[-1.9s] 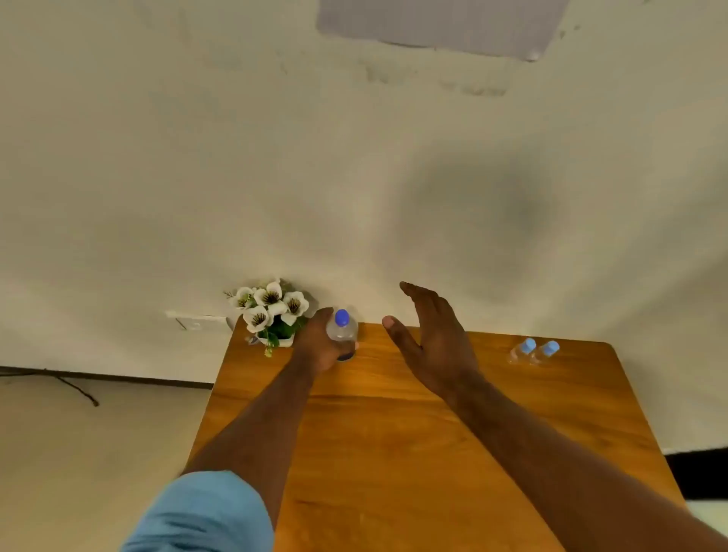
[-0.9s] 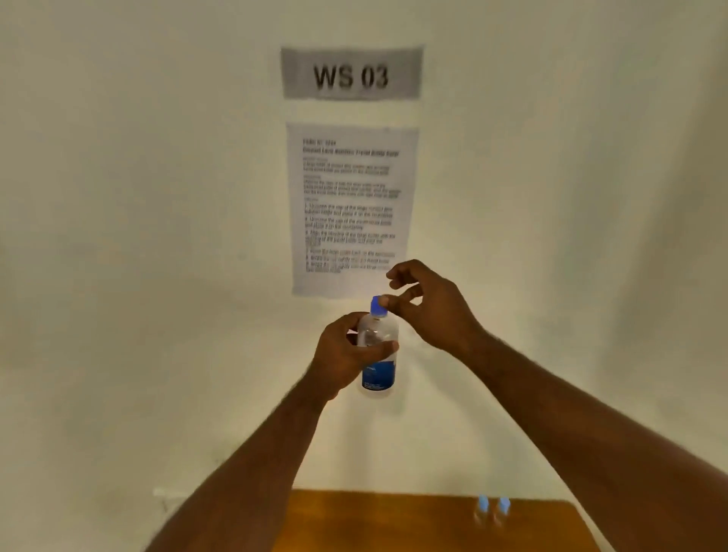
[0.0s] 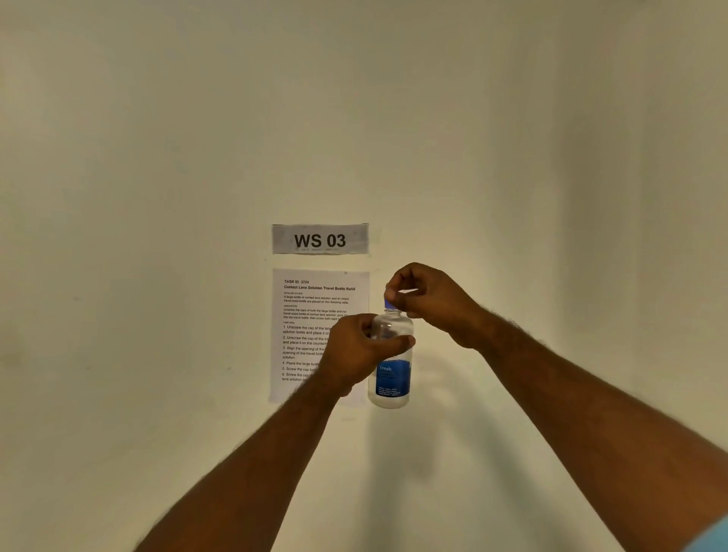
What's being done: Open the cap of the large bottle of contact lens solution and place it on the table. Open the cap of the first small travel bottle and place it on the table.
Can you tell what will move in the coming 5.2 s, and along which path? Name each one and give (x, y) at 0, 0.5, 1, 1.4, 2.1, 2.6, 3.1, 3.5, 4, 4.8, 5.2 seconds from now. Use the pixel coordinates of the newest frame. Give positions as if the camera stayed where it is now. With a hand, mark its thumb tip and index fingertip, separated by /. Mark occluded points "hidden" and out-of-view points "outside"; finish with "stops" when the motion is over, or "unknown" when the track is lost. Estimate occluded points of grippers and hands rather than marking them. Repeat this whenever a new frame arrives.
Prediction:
large clear solution bottle with blue label: (391, 360) (388, 359) (383, 365) (381, 381) (318, 500) outside outside outside outside outside outside
dark blue bottle cap: (390, 302) (388, 297) (383, 302) (385, 311) (373, 436) outside outside outside outside hidden hidden
left hand: (409, 337)/(393, 322) (404, 334)/(387, 320) (397, 338)/(381, 323) (399, 355)/(383, 334) (331, 489)/(321, 460) outside outside outside outside outside outside
right hand: (386, 296)/(392, 289) (378, 295)/(386, 281) (373, 296)/(383, 281) (378, 320)/(372, 305) (365, 449)/(377, 432) outside outside outside outside outside outside

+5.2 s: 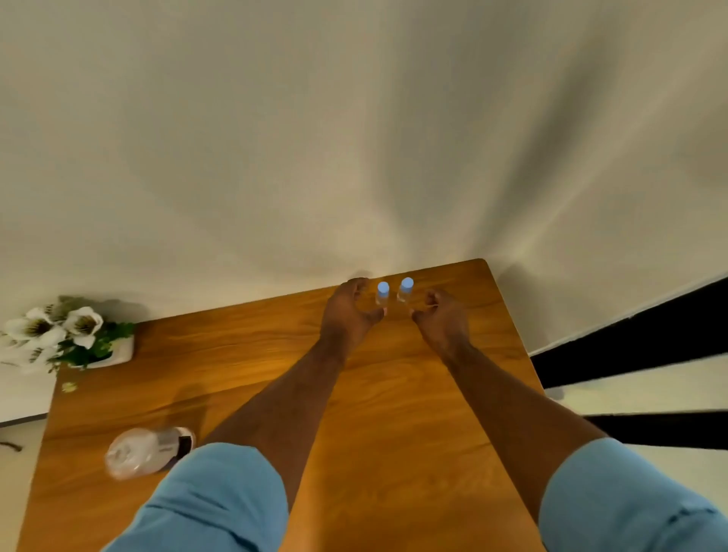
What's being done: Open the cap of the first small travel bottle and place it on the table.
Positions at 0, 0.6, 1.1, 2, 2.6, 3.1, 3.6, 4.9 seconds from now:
small clear travel bottle: (381, 300) (372, 317) (307, 424) (289, 427) outside hidden hidden hidden
light blue travel bottle cap: (383, 289) (372, 305) (305, 412) (287, 414) outside hidden hidden hidden
small clear travel bottle: (404, 295) (402, 311) (360, 409) (350, 419) stops
light blue travel bottle cap: (407, 283) (402, 298) (356, 401) (341, 430) stops
left hand: (387, 312)/(365, 284) (385, 318)/(369, 303) (322, 429)/(308, 408) (299, 434)/(284, 409) outside unknown
right hand: (408, 310)/(420, 294) (395, 312)/(402, 294) (352, 419)/(360, 390) (325, 441)/(360, 374) unknown

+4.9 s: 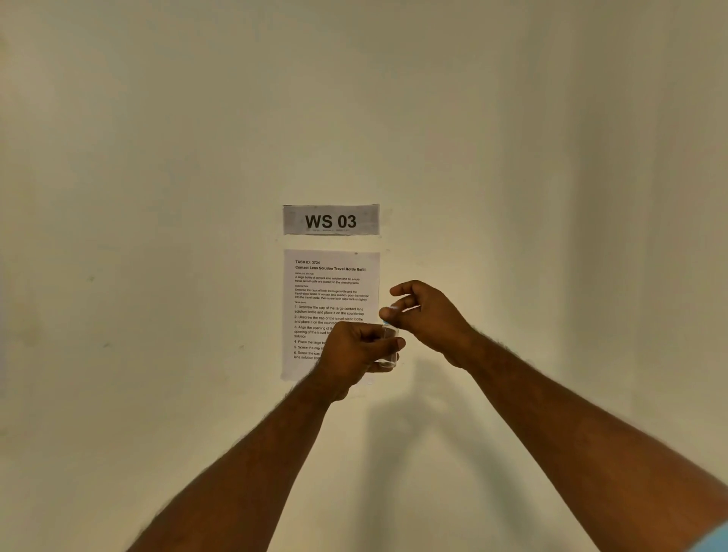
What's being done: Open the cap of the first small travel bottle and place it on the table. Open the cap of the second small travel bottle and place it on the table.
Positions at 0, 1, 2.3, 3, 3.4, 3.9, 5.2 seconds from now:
small clear travel bottle: (389, 347) outside outside stops
light blue travel bottle cap: (389, 315) outside outside stops
small clear travel bottle: outside outside outside outside outside (367, 391) (382, 333)
light blue travel bottle cap: outside outside outside outside outside (367, 363) (380, 301)
left hand: (400, 343)/(397, 341) outside outside outside outside (376, 394)/(371, 388) (389, 327)/(390, 330)
right hand: (383, 310)/(392, 294) outside/(394, 539) outside outside outside (358, 372)/(363, 359) (379, 299)/(379, 282)

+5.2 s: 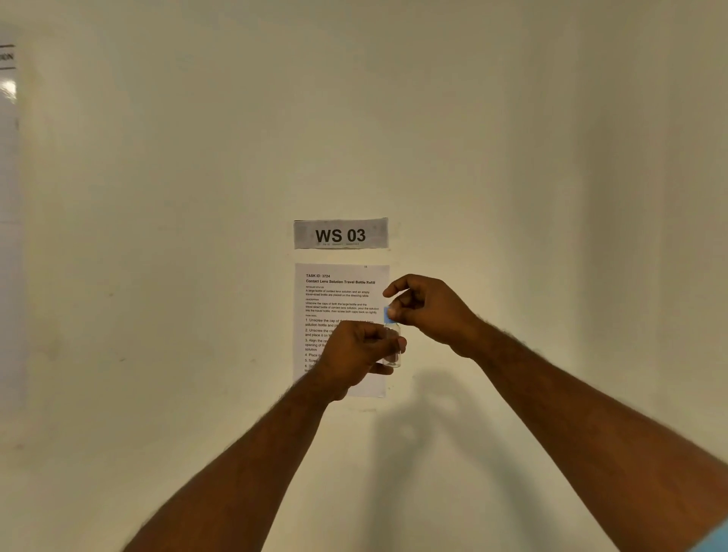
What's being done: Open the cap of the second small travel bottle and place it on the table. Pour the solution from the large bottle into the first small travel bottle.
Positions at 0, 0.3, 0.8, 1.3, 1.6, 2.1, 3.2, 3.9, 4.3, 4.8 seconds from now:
small clear travel bottle: (392, 346) (394, 345) (397, 353) (412, 449) outside outside outside stops
light blue travel bottle cap: (390, 314) (393, 309) (399, 312) (461, 410) outside outside outside stops
left hand: (399, 340)/(400, 343) (402, 340)/(404, 343) (409, 353)/(406, 353) (432, 458)/(428, 453) outside outside outside outside outside outside
right hand: (389, 312)/(388, 295) (385, 311)/(386, 293) (394, 317)/(394, 314) (460, 424)/(472, 412) outside outside outside outside outside outside

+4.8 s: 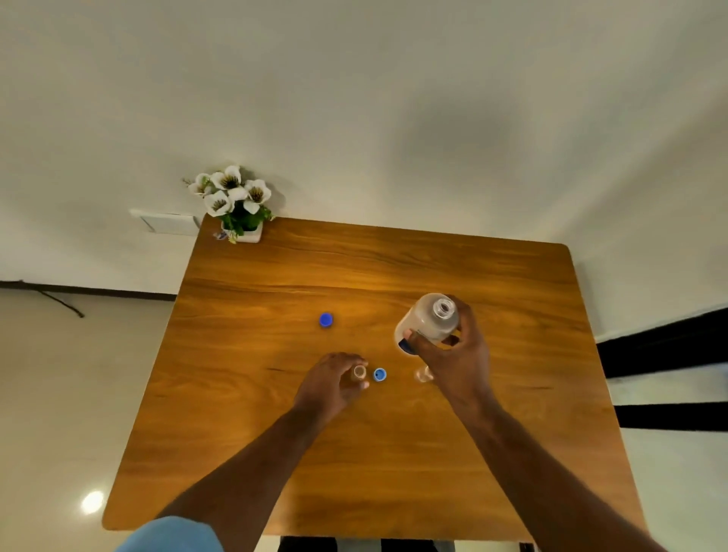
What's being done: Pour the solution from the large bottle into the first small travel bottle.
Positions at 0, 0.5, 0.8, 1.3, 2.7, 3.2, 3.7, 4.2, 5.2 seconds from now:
large clear solution bottle with blue label: (428, 322) (556, 248) outside hidden hidden hidden hidden hidden hidden
small clear travel bottle: (358, 373) (441, 248) outside hidden hidden hidden hidden hidden hidden
left hand: (368, 384)/(366, 360) (449, 265)/(433, 239) (638, 53)/(619, 7) unknown
right hand: (408, 337)/(439, 297) (499, 253)/(564, 188) outside unknown

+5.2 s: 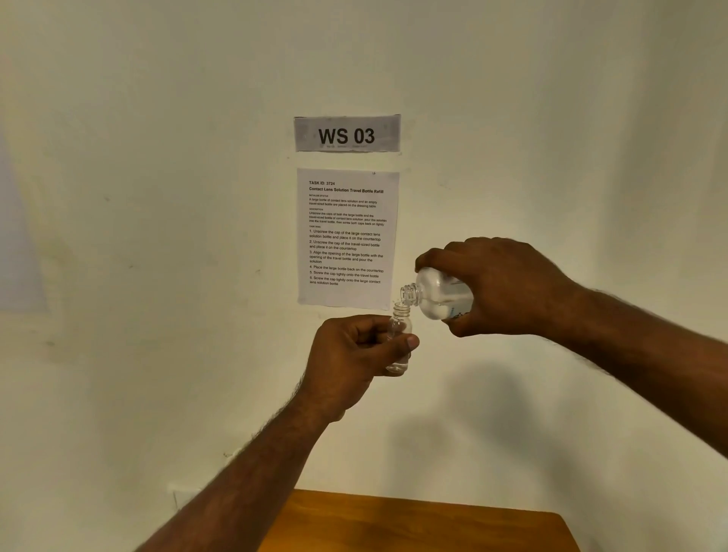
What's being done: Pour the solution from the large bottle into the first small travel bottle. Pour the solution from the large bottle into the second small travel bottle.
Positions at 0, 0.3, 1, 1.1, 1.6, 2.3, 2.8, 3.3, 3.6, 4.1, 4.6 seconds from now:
large clear solution bottle with blue label: (444, 294) (443, 294) (438, 294) (437, 294) (436, 296) (437, 297) (428, 330) (420, 469) (400, 529) outside outside
small clear travel bottle: (399, 339) (398, 340) (393, 340) (393, 340) (393, 342) (394, 343) (385, 360) (341, 491) outside outside outside
left hand: (409, 341)/(404, 331) (407, 342)/(402, 333) (404, 342)/(402, 329) (404, 342)/(401, 329) (403, 344)/(401, 331) (402, 345)/(400, 334) (394, 363)/(393, 350) (352, 501)/(345, 477) outside outside outside
right hand: (451, 321)/(421, 268) (451, 321)/(421, 269) (444, 321)/(415, 269) (443, 321)/(415, 269) (442, 324)/(414, 272) (444, 324)/(416, 272) (420, 366)/(413, 311) (393, 474)/(407, 419) (378, 540)/(397, 487) outside/(396, 543) outside/(416, 535)

